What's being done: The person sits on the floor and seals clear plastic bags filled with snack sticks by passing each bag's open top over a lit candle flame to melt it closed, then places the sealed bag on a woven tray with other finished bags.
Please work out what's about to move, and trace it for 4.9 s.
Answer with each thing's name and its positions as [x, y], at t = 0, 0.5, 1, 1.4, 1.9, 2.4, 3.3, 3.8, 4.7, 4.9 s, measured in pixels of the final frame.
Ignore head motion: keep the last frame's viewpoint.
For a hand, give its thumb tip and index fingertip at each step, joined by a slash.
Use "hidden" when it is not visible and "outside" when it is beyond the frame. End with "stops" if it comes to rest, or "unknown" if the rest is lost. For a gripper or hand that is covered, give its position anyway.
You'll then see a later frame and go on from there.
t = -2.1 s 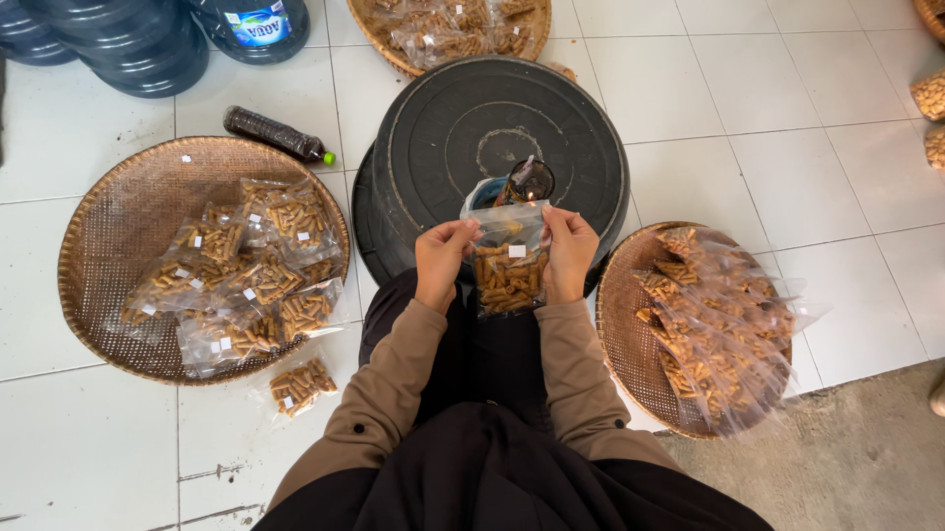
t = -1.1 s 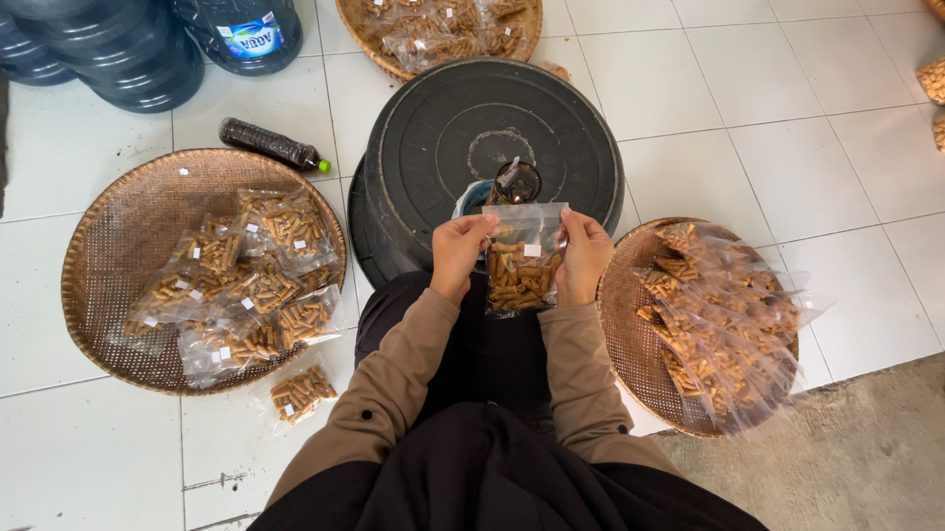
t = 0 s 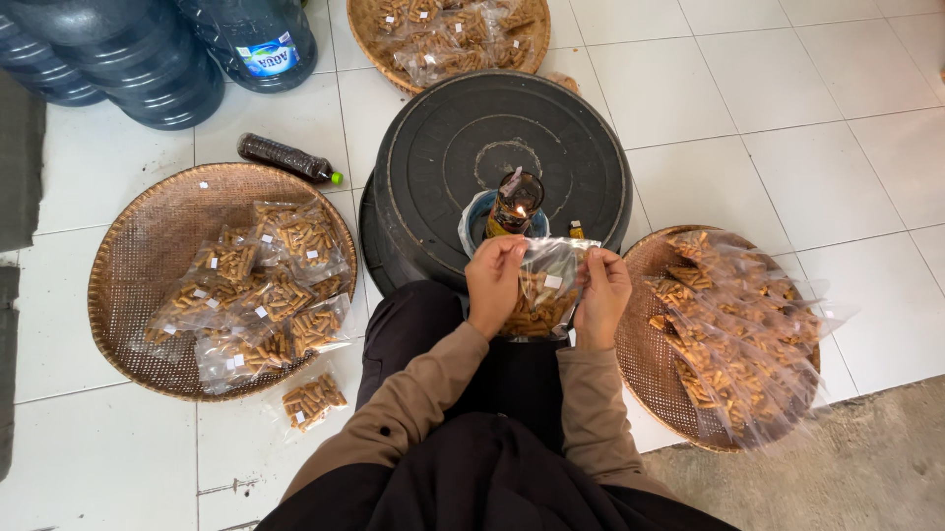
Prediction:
clear bag of snack sticks: [545, 289] [520, 310] [490, 327] [477, 361] [480, 388] [358, 296] [225, 284] stops
clear bag of snack sticks: [313, 400] [313, 400] [313, 400] [313, 400] [313, 400] [313, 400] [317, 383] [309, 413] [340, 307] [341, 308]
left hand: [520, 247]/[522, 241] [496, 279]/[497, 279] [464, 307]/[463, 307] [441, 341]/[441, 344] [454, 373]/[458, 365] [281, 281]/[286, 283] [336, 399]/[287, 363] [330, 375]/[297, 384] [357, 265]/[345, 266] [387, 258]/[375, 256]
right hand: [598, 252]/[593, 251] [522, 296]/[538, 255] [498, 320]/[499, 296] [505, 354]/[506, 311] [505, 353]/[497, 347] [509, 331]/[503, 320] [547, 311]/[547, 305] [640, 361]/[631, 361] [678, 311]/[674, 317] [677, 302]/[673, 308]

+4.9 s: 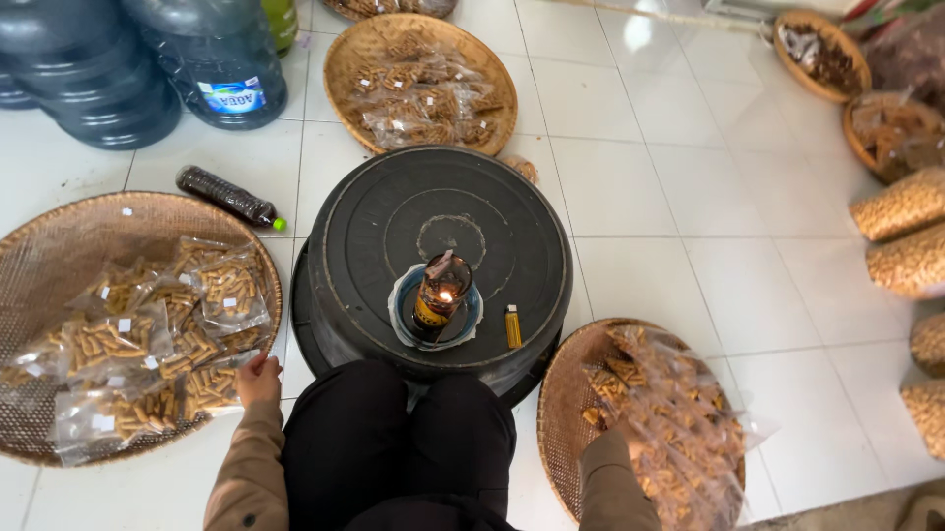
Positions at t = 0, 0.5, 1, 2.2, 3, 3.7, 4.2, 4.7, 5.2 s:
clear bag of snack sticks: hidden [603, 387] [607, 426] [400, 461] [411, 465] [276, 470] [353, 514] [363, 489] [369, 477]
left hand: [276, 339]/[266, 335] [276, 340]/[268, 333] [361, 359]/[344, 338] [313, 488]/[385, 414] [388, 453]/[381, 403] [306, 422]/[303, 431] [385, 466]/[411, 465] [345, 441]/[356, 435] [331, 466]/[343, 452]
right hand: [586, 414]/[581, 420] [588, 418]/[583, 425] [639, 402]/[637, 412] [444, 447]/[416, 401] [433, 419]/[370, 416] [365, 509]/[395, 437] [395, 449]/[383, 457] [416, 434]/[404, 431] [443, 449]/[433, 436]

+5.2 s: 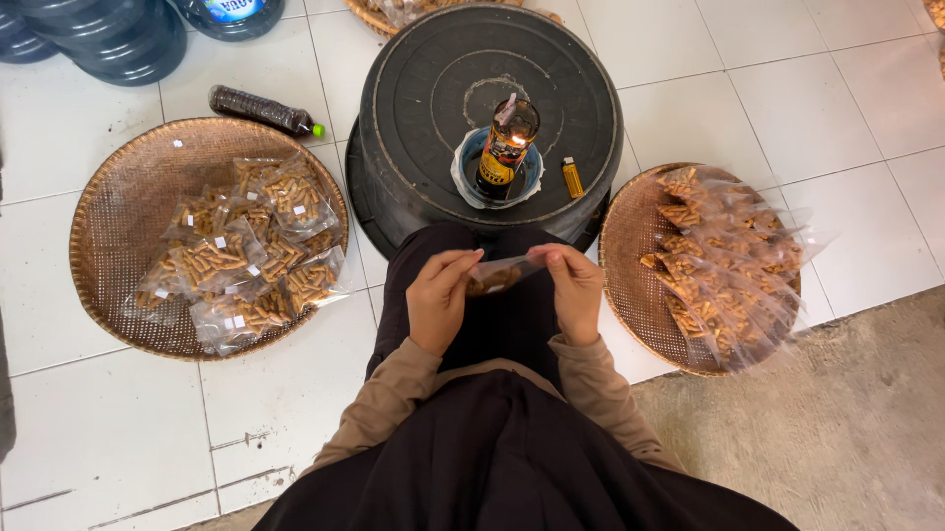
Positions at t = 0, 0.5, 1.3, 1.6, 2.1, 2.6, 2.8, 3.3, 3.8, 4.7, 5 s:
clear bag of snack sticks: [498, 277] [499, 314] [502, 280] [495, 289] [491, 304] [486, 300] [485, 305] [485, 307] [488, 314] [487, 321] [485, 324]
left hand: [471, 266]/[479, 252] [464, 263]/[474, 265] [489, 326]/[487, 290] [490, 323]/[482, 278] [464, 265]/[476, 274] [463, 254]/[472, 239] [470, 264]/[468, 240] [468, 254]/[468, 248] [490, 261]/[486, 259] [488, 264]/[483, 264] [489, 269]/[479, 267]
right hand: [551, 252]/[539, 247] [537, 267]/[516, 260] [497, 308]/[494, 281] [496, 313]/[493, 286] [527, 257]/[513, 259] [523, 252]/[517, 241] [512, 262]/[508, 241] [509, 253]/[506, 252] [513, 260]/[508, 258] [496, 263]/[496, 266] [492, 266]/[492, 268]

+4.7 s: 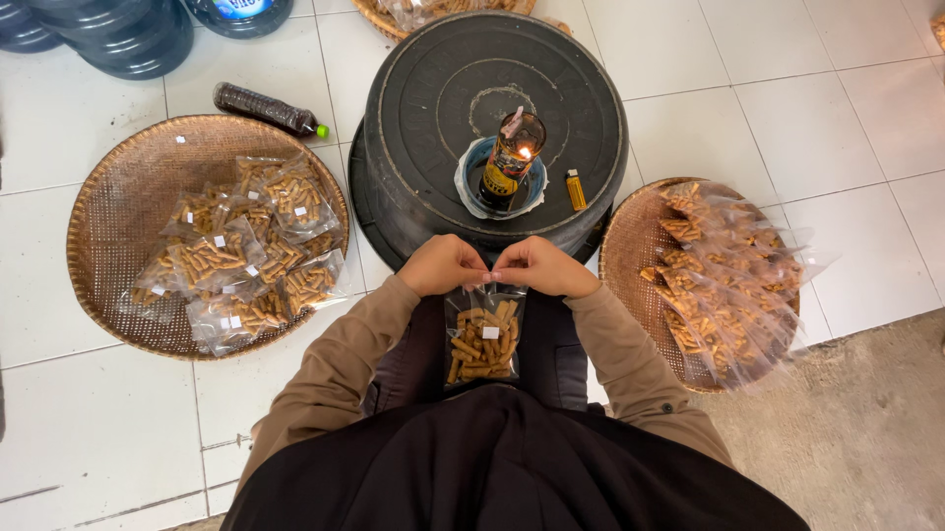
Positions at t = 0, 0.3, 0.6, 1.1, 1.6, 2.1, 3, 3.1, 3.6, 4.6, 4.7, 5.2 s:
clear bag of snack sticks: [484, 336] [483, 339] [482, 341] [478, 352] [472, 350] [481, 344] [510, 257] [515, 252] [513, 246] stops
left hand: [488, 279]/[483, 278] [488, 283]/[479, 281] [486, 282]/[478, 283] [473, 307]/[467, 303] [452, 318]/[440, 316] [497, 303]/[485, 311] [505, 195]/[507, 200] [509, 190]/[511, 194] [504, 182]/[508, 186] [502, 178]/[508, 184] [503, 177]/[509, 183] [503, 179]/[502, 176]
right hand: [496, 278]/[496, 280] [492, 281]/[492, 283] [491, 283]/[492, 284] [488, 303]/[487, 304] [485, 305]/[486, 306] [504, 298]/[506, 296] [531, 190]/[524, 195] [534, 184]/[527, 188] [532, 176]/[527, 181] stops

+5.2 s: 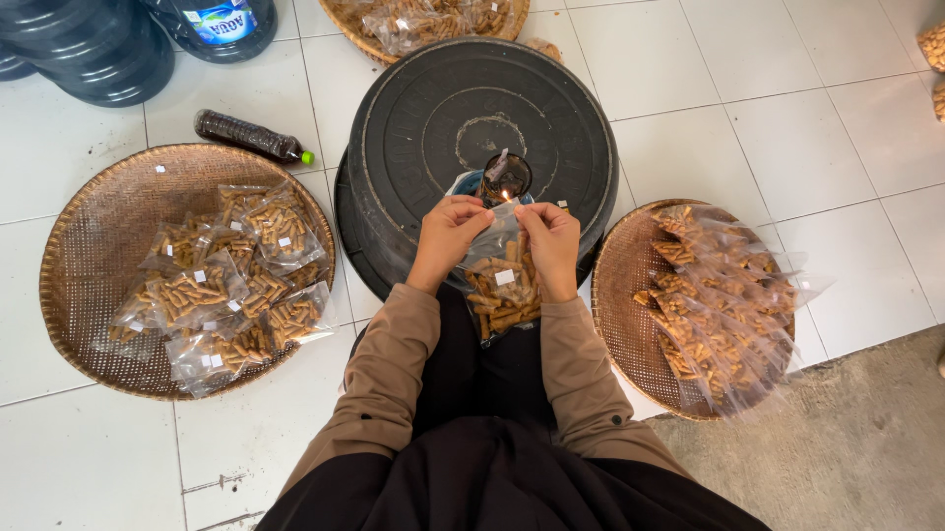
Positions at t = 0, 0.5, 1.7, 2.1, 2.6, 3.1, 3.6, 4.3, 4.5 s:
clear bag of snack sticks: [501, 277] [499, 277] [502, 270] [505, 268] [506, 267] [509, 265] stops
left hand: [490, 215]/[489, 212] [484, 216]/[483, 213] [480, 212]/[478, 211] [481, 210]/[479, 211] [479, 210]/[479, 208] [478, 207]/[476, 210] [481, 205]/[483, 204] [484, 207]/[464, 188] [486, 207]/[462, 189]
right hand: [520, 208]/[519, 214] [516, 207]/[513, 212] [524, 202]/[522, 208] [529, 202]/[527, 208] [536, 202]/[533, 209] [541, 201]/[539, 208] [548, 201]/[544, 207] stops

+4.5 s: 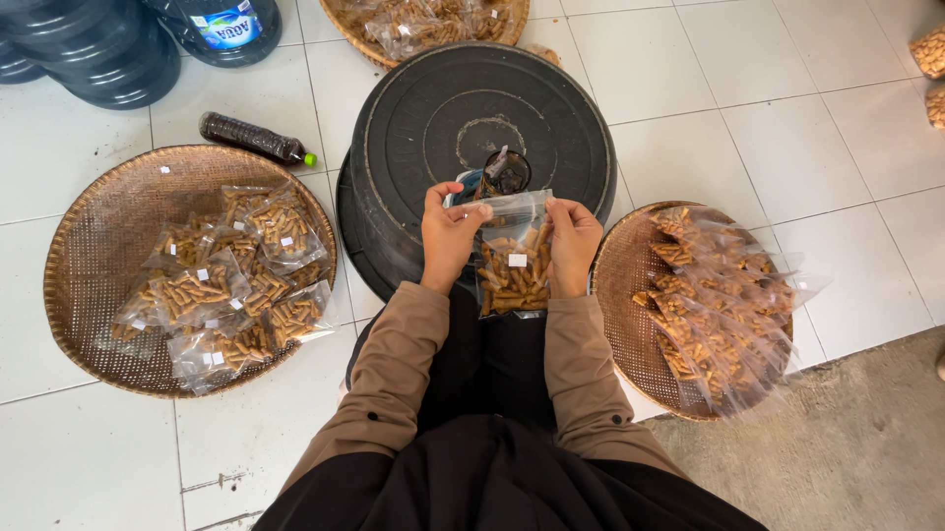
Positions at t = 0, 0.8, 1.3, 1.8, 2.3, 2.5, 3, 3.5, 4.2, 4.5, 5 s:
clear bag of snack sticks: [514, 261] [520, 258] [525, 257] [535, 258] [540, 261] [543, 261] [547, 261] [547, 260] [538, 261] [528, 264] [518, 262]
left hand: [485, 207]/[461, 189] [486, 205]/[464, 187] [492, 204]/[468, 186] [504, 206]/[475, 194] [510, 206]/[481, 198] [512, 205]/[482, 200] [513, 203]/[490, 201] [511, 202]/[488, 204] [501, 203]/[476, 204] [491, 208]/[466, 209] [480, 206]/[455, 207]
right hand: [553, 201]/[549, 205] [562, 200]/[558, 203] [570, 200]/[565, 203] [583, 203]/[579, 207] [591, 206]/[586, 210] [594, 208]/[590, 210] [600, 210]/[596, 211] [600, 208]/[595, 210] [587, 208]/[583, 211] [578, 209]/[574, 213] [566, 206]/[563, 209]

